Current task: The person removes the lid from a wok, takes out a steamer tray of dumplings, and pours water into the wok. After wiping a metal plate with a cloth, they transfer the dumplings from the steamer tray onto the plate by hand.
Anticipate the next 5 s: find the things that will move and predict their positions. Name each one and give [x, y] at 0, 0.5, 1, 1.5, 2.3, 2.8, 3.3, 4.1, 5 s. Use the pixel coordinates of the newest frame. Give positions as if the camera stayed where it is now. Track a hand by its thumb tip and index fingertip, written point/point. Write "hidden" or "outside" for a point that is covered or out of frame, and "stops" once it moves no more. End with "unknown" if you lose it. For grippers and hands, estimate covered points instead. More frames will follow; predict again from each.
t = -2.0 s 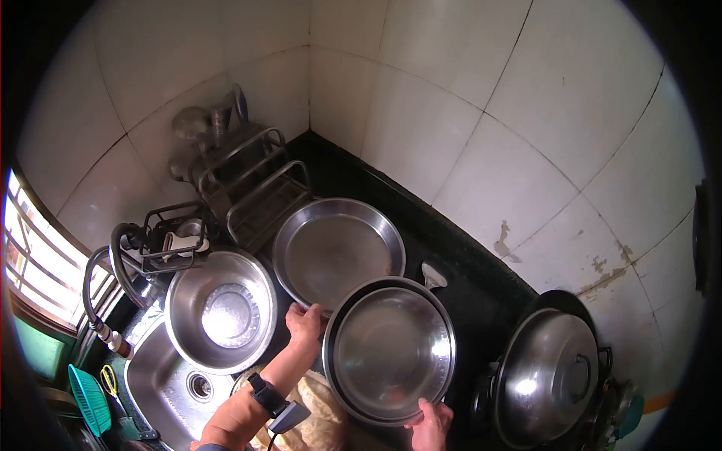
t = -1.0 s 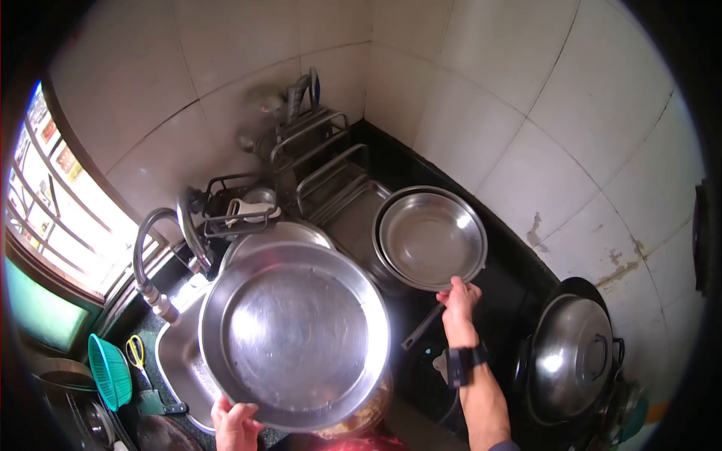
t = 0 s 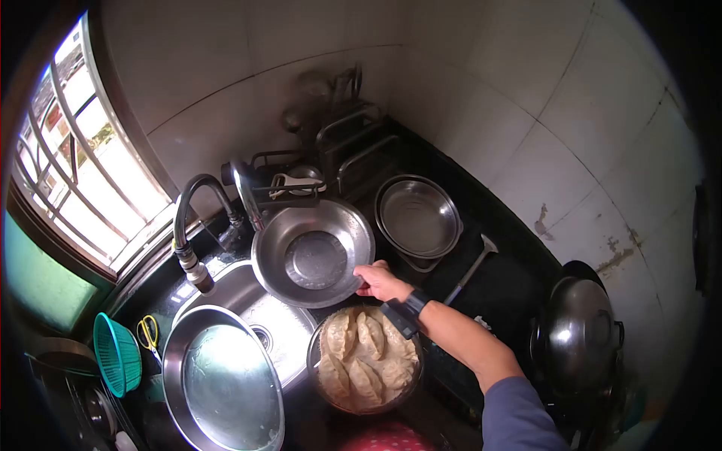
large round steel plate: [223, 381] [210, 385] [228, 383] [226, 375] [216, 397] [212, 414] [221, 416] [204, 427] [199, 445]
deep steel basin: [312, 253] [398, 255] [423, 208] stops
crumpled white tissue: [482, 324] [482, 324] [482, 324] [477, 335] [213, 386] [187, 420] [188, 430] [233, 426] outside
left hand: outside/[223, 442] outside/[213, 437] [221, 444]/[225, 432] [225, 436]/[226, 424] outside/[227, 432] outside/[222, 448] outside/[228, 450] outside outside
right hand: [350, 268]/[355, 272] [451, 279]/[446, 282] [447, 272]/[456, 270] [477, 326]/[481, 318] [241, 371]/[227, 357] [221, 414]/[198, 407] [212, 412]/[191, 406] [274, 442]/[268, 442] [255, 447]/[248, 450]

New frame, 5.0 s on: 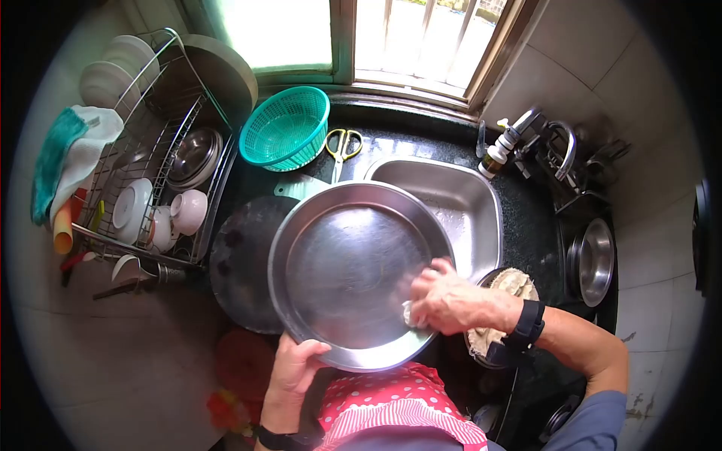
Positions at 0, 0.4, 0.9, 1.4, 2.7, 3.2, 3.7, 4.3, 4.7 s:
large round steel plate: [361, 275] [361, 289] [353, 305] [280, 287] [392, 225] [416, 217] [428, 211] [422, 219] [423, 221]
crumpled white tissue: [412, 311] [381, 219] [387, 250] [319, 302] hidden [545, 253] stops
steel wool scourer: hidden hidden hidden hidden hidden hidden [473, 212] [436, 226] [439, 229]
left hand: [323, 347]/[320, 316] [328, 367]/[321, 335] [330, 381]/[322, 349] [261, 369]/[247, 335] [353, 278]/[344, 256] [397, 263]/[385, 243] [410, 259]/[404, 238] [400, 274]/[397, 250] [401, 275]/[398, 251]
right hand: [431, 317]/[422, 316] [406, 234]/[390, 226] [399, 267]/[390, 259] [328, 325]/[315, 315] [537, 198]/[542, 189] [530, 192]/[537, 183] [476, 227]/[476, 210] [443, 247]/[437, 232] [445, 250]/[438, 234]

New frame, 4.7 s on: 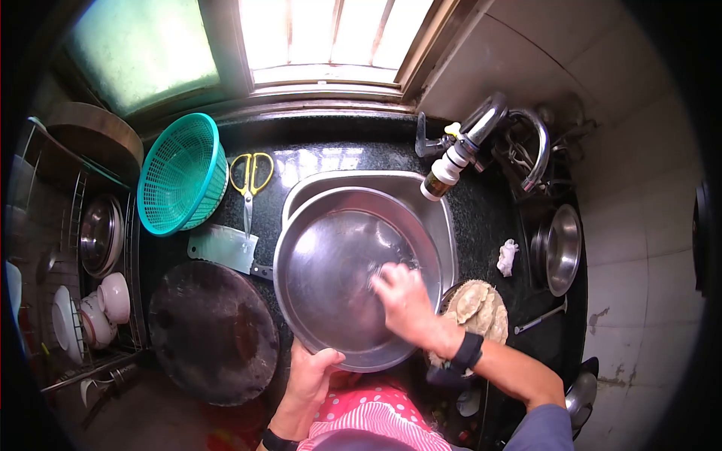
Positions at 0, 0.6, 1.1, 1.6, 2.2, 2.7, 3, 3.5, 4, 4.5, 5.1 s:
large round steel plate: [357, 278] [375, 287] [360, 290] [333, 275] [315, 268] [298, 261] [302, 261] [307, 257] [318, 255] [327, 260] [287, 238]
steel wool scourer: [378, 275] [347, 276] [347, 284] [364, 305] [298, 344] [357, 284] [345, 307] [368, 258] [375, 265] [432, 209] hidden
orange cloth: [344, 380] [344, 380] [344, 380] [344, 380] [344, 380] [344, 380] [344, 380] [344, 380] [344, 380] [344, 380] [338, 361]
left hand: [340, 353]/[333, 320] [355, 362]/[347, 331] [342, 364]/[335, 333] [318, 354]/[309, 321] [296, 356]/[289, 320] [290, 347]/[274, 312] [292, 343]/[277, 310] [295, 340]/[282, 307] [319, 337]/[297, 302] [314, 332]/[306, 303] [282, 308]/[272, 281]
right hand: [389, 300]/[378, 283] [364, 299]/[345, 280] [359, 305]/[345, 289] [389, 328]/[373, 316] [319, 364]/[317, 357] [368, 303]/[369, 300] [360, 326]/[352, 322] [377, 285]/[377, 276] [378, 290]/[377, 283] [438, 226]/[429, 205] [375, 361]/[348, 350]

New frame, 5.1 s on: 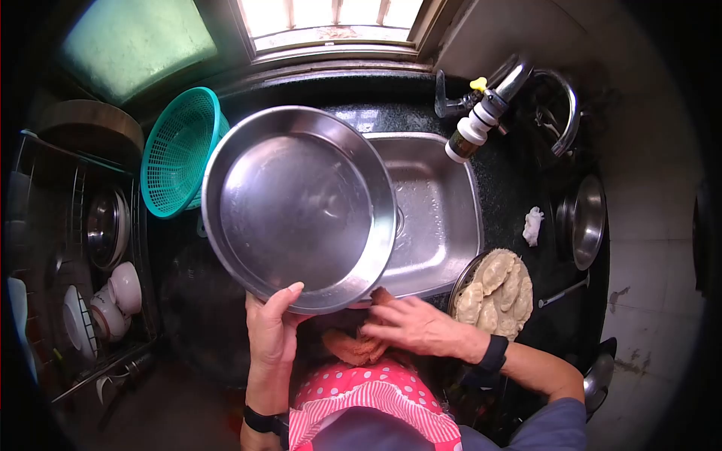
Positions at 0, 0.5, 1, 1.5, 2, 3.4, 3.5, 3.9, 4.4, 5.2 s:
large round steel plate: [299, 209] [329, 218] [388, 230] [399, 213] [365, 203] [301, 225] [304, 234] [304, 276] [310, 312] [287, 336]
orange cloth: [359, 338] [374, 335] [374, 335] [374, 335] [374, 335] [399, 288] [408, 254] [357, 271] [364, 309] [335, 349]
left hand: [296, 286]/[285, 257] [292, 268]/[292, 246] [350, 270]/[346, 258] [369, 255]/[370, 250] [359, 281]/[339, 254] [285, 318]/[241, 281] [287, 326]/[244, 285] [295, 349]/[269, 310] [261, 363]/[257, 330] [230, 384]/[234, 348]
right hand: [398, 338]/[369, 327] [421, 319]/[403, 292] [444, 109]/[442, 80] [449, 117]/[444, 92] [444, 111]/[437, 93] [392, 318]/[395, 296] [392, 291]/[415, 241] [371, 308]/[355, 293] [375, 353]/[365, 345] [342, 384]/[325, 383]

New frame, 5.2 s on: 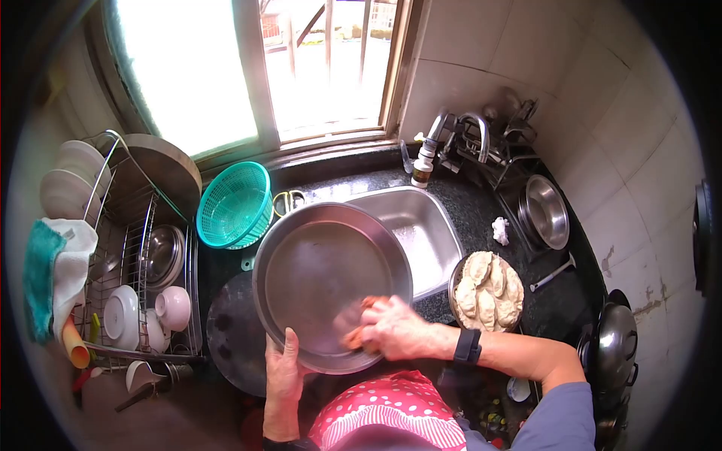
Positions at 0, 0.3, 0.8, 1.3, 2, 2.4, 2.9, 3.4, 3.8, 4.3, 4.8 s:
large round steel plate: [333, 286] [333, 297] [327, 308] [304, 303] [289, 300] [299, 272] [352, 263] [285, 313] [300, 332] [322, 312] [374, 323]
orange cloth: [365, 324] [379, 230] [322, 273] [278, 356] [349, 298] [428, 336] [362, 398] [381, 269] [385, 214] [459, 312] [333, 267]
left hand: [287, 330]/[289, 313] [289, 335]/[291, 319] [286, 352]/[290, 337] [257, 353]/[266, 337] [260, 350]/[253, 333] [278, 334]/[287, 328] [363, 356]/[390, 345] [338, 362]/[364, 359] [368, 384]/[356, 361] [296, 375]/[286, 358] [326, 375]/[322, 356]
right hand: [376, 343]/[362, 342] [386, 251]/[379, 233] [338, 298]/[325, 266] [293, 373]/[281, 365] [364, 331]/[354, 323] [444, 365]/[455, 345] [393, 432]/[389, 439] [388, 334]/[381, 303] [399, 311]/[405, 257] [485, 291]/[465, 276] [344, 288]/[334, 263]

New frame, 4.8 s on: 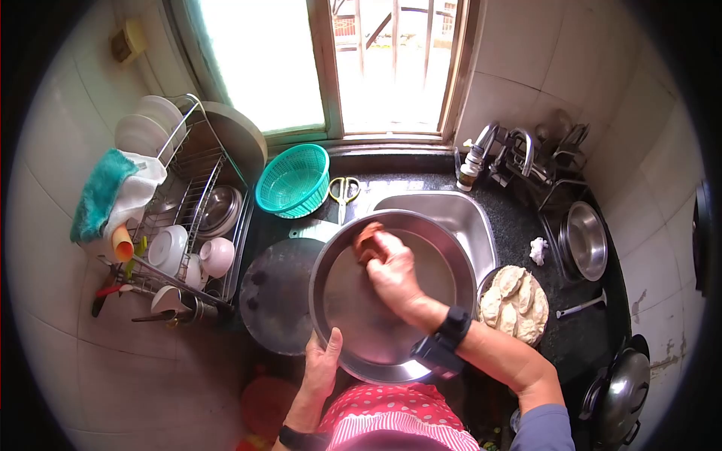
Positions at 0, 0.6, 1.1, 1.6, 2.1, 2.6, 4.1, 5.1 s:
large round steel plate: [393, 297] [340, 294] [332, 302] [311, 295] [390, 287] [416, 311] [423, 315] [423, 315]
orange cloth: [369, 242] [419, 306] [390, 301] [445, 285] [512, 215] stops
left hand: [336, 332]/[339, 317] [286, 314]/[289, 302] [270, 315]/[279, 307] [245, 306]/[253, 300] [330, 290]/[333, 287] [365, 308]/[366, 306] [502, 341]/[497, 331] [501, 347]/[497, 326]
right hand: [373, 259]/[369, 236] [399, 322]/[398, 312] [393, 323]/[387, 309] [458, 258]/[451, 248] [519, 260]/[520, 252] [467, 343]/[471, 337] [501, 327]/[521, 301] [506, 323]/[518, 297]

